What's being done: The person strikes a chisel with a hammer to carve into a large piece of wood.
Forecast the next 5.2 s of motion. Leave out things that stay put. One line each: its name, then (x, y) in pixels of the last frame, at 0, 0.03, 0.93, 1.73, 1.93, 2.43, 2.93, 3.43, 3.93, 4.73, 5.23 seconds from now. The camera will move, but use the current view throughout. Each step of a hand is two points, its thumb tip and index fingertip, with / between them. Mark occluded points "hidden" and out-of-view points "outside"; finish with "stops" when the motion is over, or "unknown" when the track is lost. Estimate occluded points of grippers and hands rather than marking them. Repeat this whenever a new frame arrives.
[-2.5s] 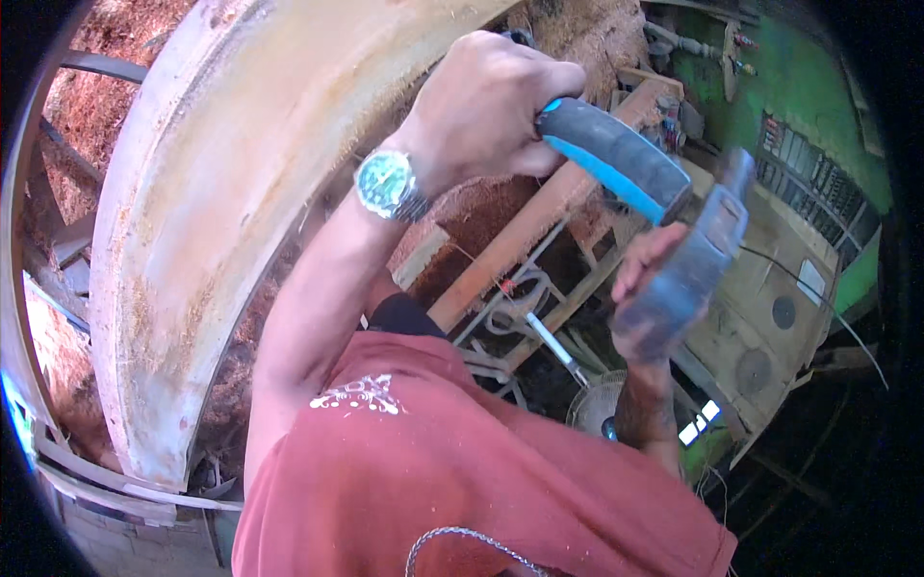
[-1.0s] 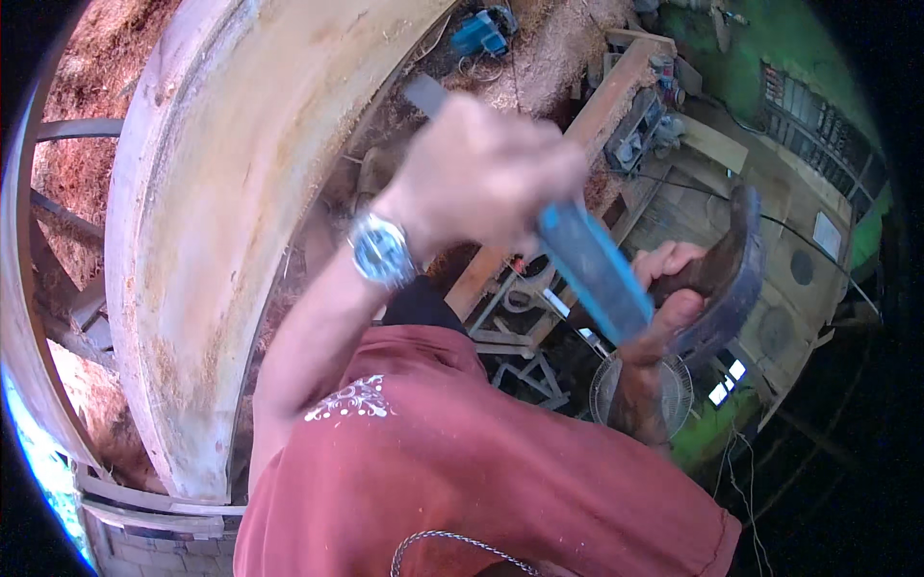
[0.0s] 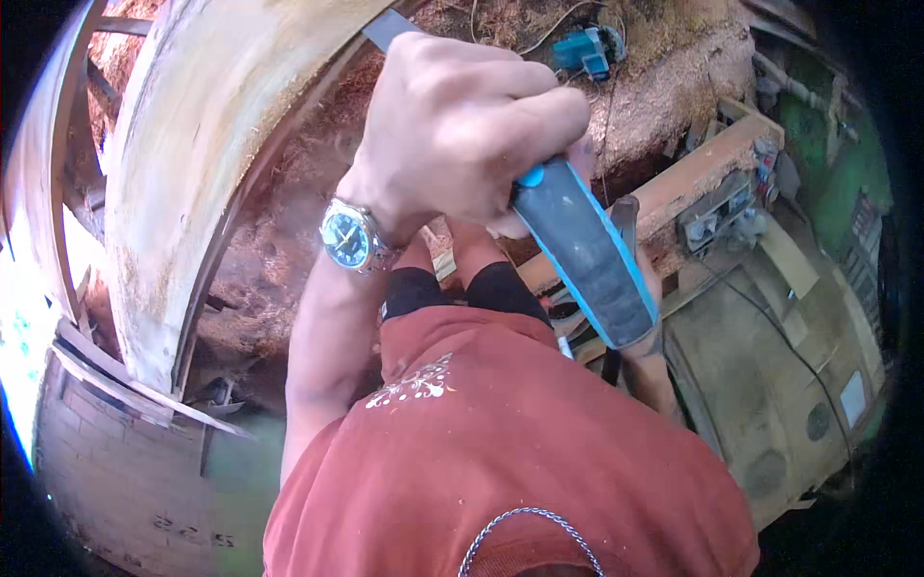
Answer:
chisel with blue and black handle: (549, 199) (550, 195) outside (722, 67) (707, 8) (682, 54) (723, 39) (748, 7) (758, 49) hidden outside
claw hammer with brown handle: (624, 224) (629, 220) (873, 295) hidden hidden (866, 323) (864, 313) (870, 368) (873, 314) hidden hidden
left hand: (543, 161)/(542, 146) (543, 162)/(542, 143) (572, 30)/(541, 5) (636, 70)/(616, 33) (623, 45)/(595, 13) (624, 78)/(603, 43) (641, 34)/(618, 11) (656, 15)/outside (692, 45)/(680, 19) (723, 20)/outside (715, 11)/outside
right hand: (604, 264)/(601, 254) (604, 262)/(603, 252) (802, 176)/(823, 202) unknown

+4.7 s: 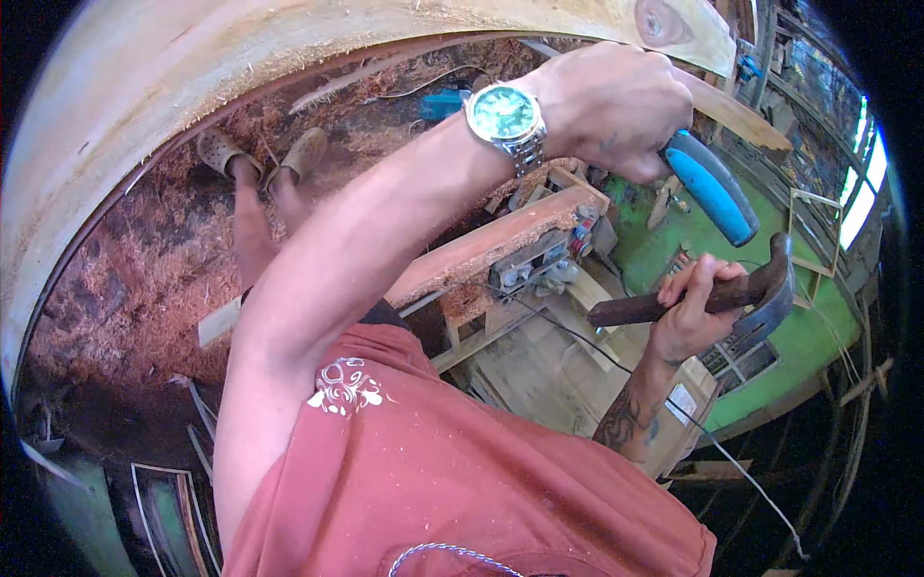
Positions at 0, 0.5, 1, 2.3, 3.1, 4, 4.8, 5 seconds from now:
chisel with blue and black handle: (687, 156) (682, 144) (659, 211) (628, 199) (649, 155) (479, 303) (563, 191) (566, 174)
claw hammer with brown handle: (722, 294) (746, 340) (709, 295) (686, 257) (710, 299) (448, 319) (423, 312) (436, 316)
left hand: (638, 147)/(632, 130) (636, 141)/(630, 121) (619, 183)/(622, 168) (590, 182)/(603, 163) (605, 140)/(606, 120) (475, 311)/(480, 291) (548, 203)/(569, 195) (551, 181)/(571, 171)
right hand: (708, 257)/(717, 268) (779, 318)/(777, 326) (693, 265)/(705, 271) (655, 242)/(665, 242) (699, 267)/(711, 272) (435, 313)/(443, 305) (403, 326)/(406, 325) (419, 324)/(420, 325)

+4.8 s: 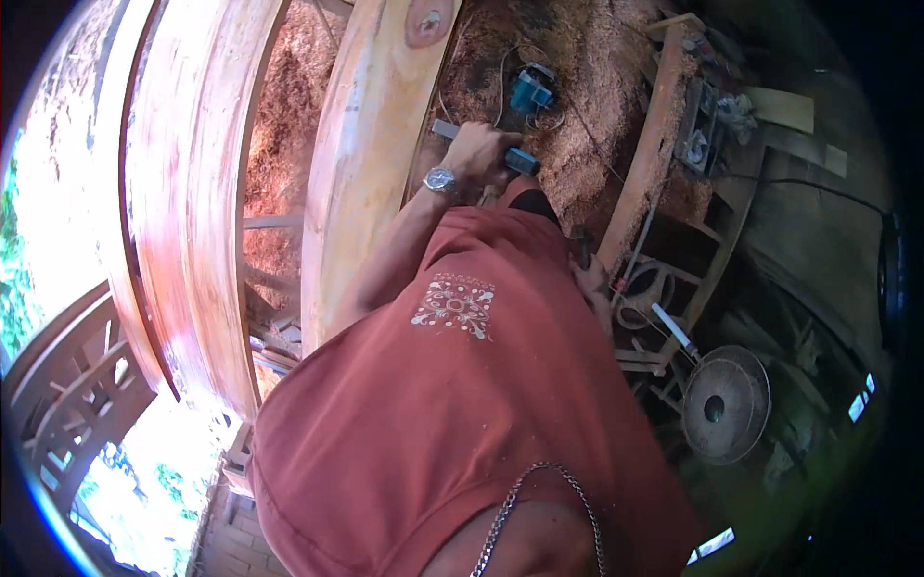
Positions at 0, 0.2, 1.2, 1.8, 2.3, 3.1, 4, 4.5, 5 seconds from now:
chisel with blue and black handle: (508, 156) (498, 151) (471, 124) (478, 158) (483, 128) (485, 134) (471, 99) (482, 128) (489, 102)
claw hammer with brown handle: (580, 245) (575, 245) (580, 158) (545, 159) (583, 165) (556, 158) (585, 137) (549, 145) (591, 164)
left hand: (506, 172)/(517, 150) (494, 165)/(499, 145) (485, 133)/(477, 122) (480, 170)/(481, 154) (483, 141)/(494, 118) (485, 146)/(487, 126) (480, 113)/(485, 94) (482, 136)/(488, 115) (487, 114)/(489, 96)
right hand: (568, 263)/(579, 260) (561, 259)/(574, 256) (548, 168)/(564, 175) (514, 166)/(534, 149) (553, 168)/(566, 166) (541, 169)/(552, 162) (556, 149)/(572, 146) (536, 157)/(546, 149) (576, 175)/(590, 171)

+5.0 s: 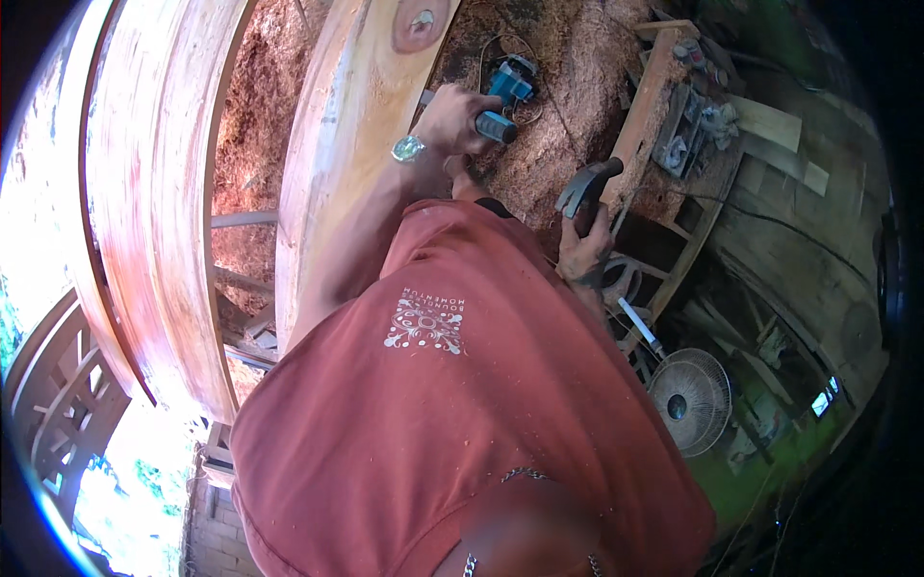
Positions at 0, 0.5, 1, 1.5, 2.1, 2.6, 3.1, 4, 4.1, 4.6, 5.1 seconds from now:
chisel with blue and black handle: (487, 124) (481, 105) (480, 139) (482, 134) (471, 129) (496, 135) (499, 101) (476, 102) (493, 128) (498, 90) (481, 89)
claw hammer with brown handle: (585, 196) (608, 196) (572, 177) (576, 183) (551, 193) (594, 181) (594, 179) (535, 128) (577, 149) (617, 146) (555, 148)
left hand: (484, 136)/(487, 117) (485, 122)/(492, 103) (480, 152)/(482, 132) (480, 153)/(490, 126) (475, 143)/(485, 119) (488, 151)/(504, 124) (496, 115)/(507, 95) (480, 114)/(492, 85) (486, 129)/(493, 106) (496, 103)/(496, 85) (493, 100)/(486, 85)
right hand: (568, 207)/(583, 202) (542, 161)/(553, 168) (557, 189)/(569, 182) (555, 197)/(573, 189) (516, 175)/(527, 171) (572, 189)/(587, 181) (570, 189)/(588, 182) (534, 147)/(547, 135) (562, 157)/(575, 149) (602, 157)/(616, 149) (550, 131)/(566, 111)

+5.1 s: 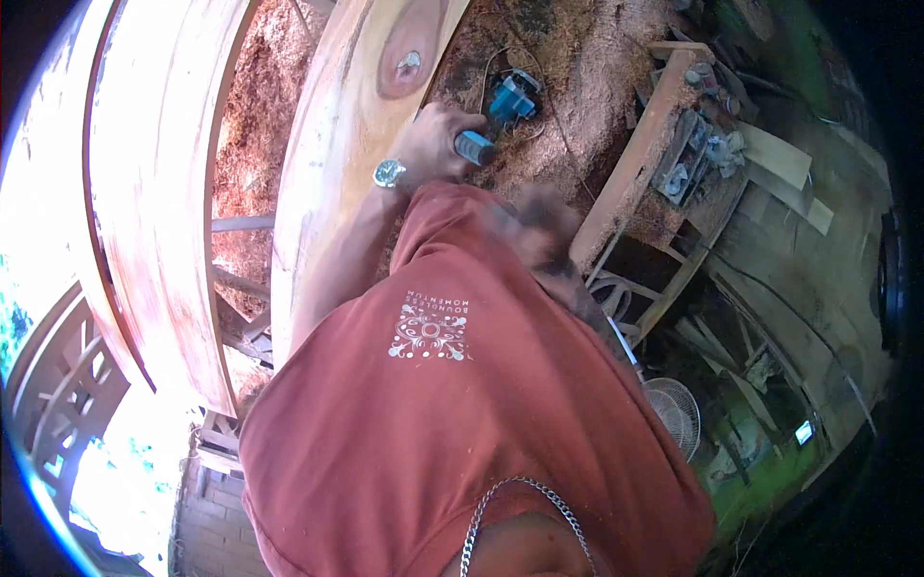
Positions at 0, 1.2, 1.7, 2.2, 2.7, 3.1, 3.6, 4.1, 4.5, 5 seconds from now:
chisel with blue and black handle: (465, 143) (482, 117) (480, 128) (498, 149) (501, 125) (493, 113) (482, 107) (495, 115) (503, 99) (502, 81)
claw hammer with brown handle: (527, 219) (612, 219) (586, 187) (565, 181) (580, 180) (581, 170) (506, 137) (587, 176) (583, 175) (652, 191)
left hand: (476, 155)/(470, 138) (484, 137)/(487, 117) (479, 139)/(477, 123) (498, 160)/(498, 142) (496, 133)/(496, 117) (496, 124)/(498, 106) (489, 124)/(491, 105) (491, 132)/(498, 109) (496, 118)/(516, 88) (501, 99)/(506, 76)
right hand: (525, 200)/(543, 182) (570, 194)/(581, 191) (550, 183)/(564, 181) (549, 195)/(562, 188) (564, 190)/(577, 182) (563, 180)/(578, 173) (521, 164)/(529, 157) (573, 191)/(585, 188) (569, 191)/(582, 188) (595, 125)/(599, 124)

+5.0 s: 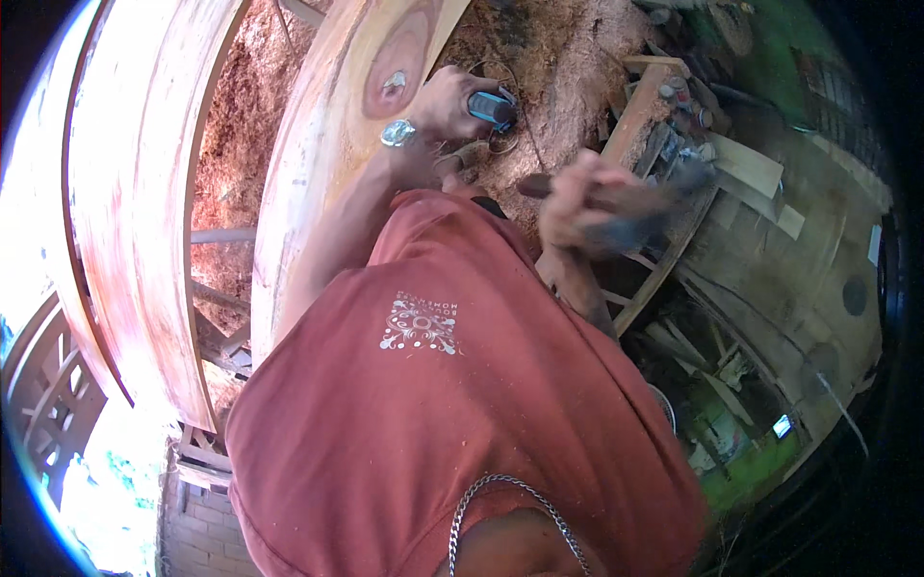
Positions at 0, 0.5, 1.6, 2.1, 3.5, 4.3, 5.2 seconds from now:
chisel with blue and black handle: (479, 105) (485, 131) (479, 83) (488, 103) (494, 110) (481, 88) (511, 84)
claw hammer with brown handle: (624, 209) (557, 172) (636, 174) (575, 173) (582, 177) (553, 142) (598, 185)
left hand: (478, 123)/(483, 100) (481, 143)/(491, 123) (486, 104)/(493, 84) (488, 120)/(496, 99) (488, 125)/(503, 101) (489, 102)/(500, 78) (506, 98)/(518, 80)
right hand: (569, 148)/(573, 146) (544, 186)/(558, 179) (571, 128)/(577, 124) (561, 187)/(571, 185) (568, 189)/(576, 192) (530, 147)/(547, 138) (578, 192)/(591, 192)

